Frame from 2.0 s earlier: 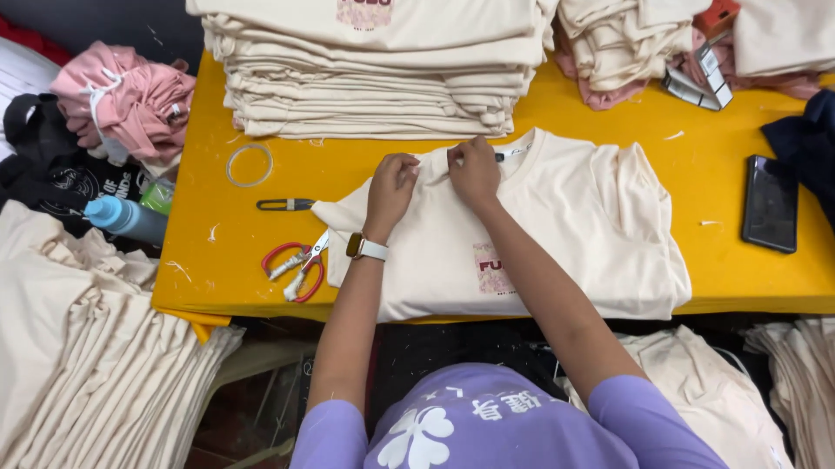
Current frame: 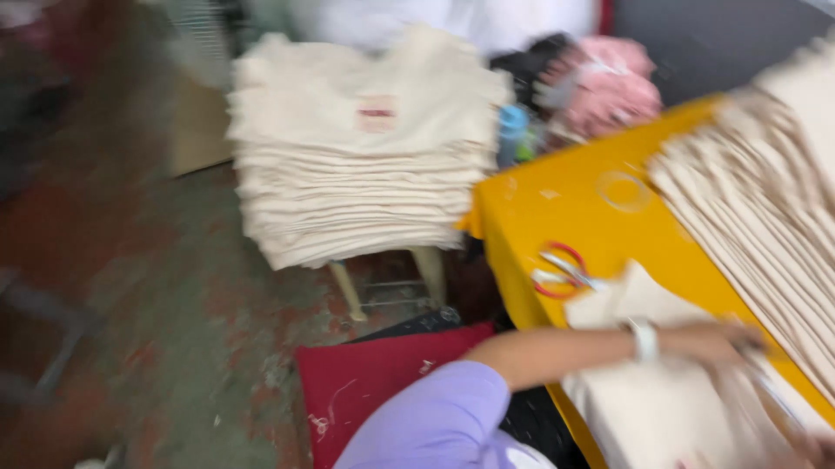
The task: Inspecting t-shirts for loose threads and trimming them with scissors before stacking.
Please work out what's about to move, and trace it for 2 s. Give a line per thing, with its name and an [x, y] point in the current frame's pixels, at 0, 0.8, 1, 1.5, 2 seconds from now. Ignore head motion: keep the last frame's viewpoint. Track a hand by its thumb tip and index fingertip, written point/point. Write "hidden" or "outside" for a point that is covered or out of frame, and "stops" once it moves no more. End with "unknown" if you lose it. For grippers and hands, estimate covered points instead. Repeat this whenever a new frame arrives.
small black thread snips: [753, 352] [778, 392] [787, 366] [747, 339] [723, 310]
left hand: [761, 377]/[779, 358] [752, 392]/[761, 377] [767, 371]/[766, 355] [739, 350]/[732, 355] [717, 339]/[711, 316]

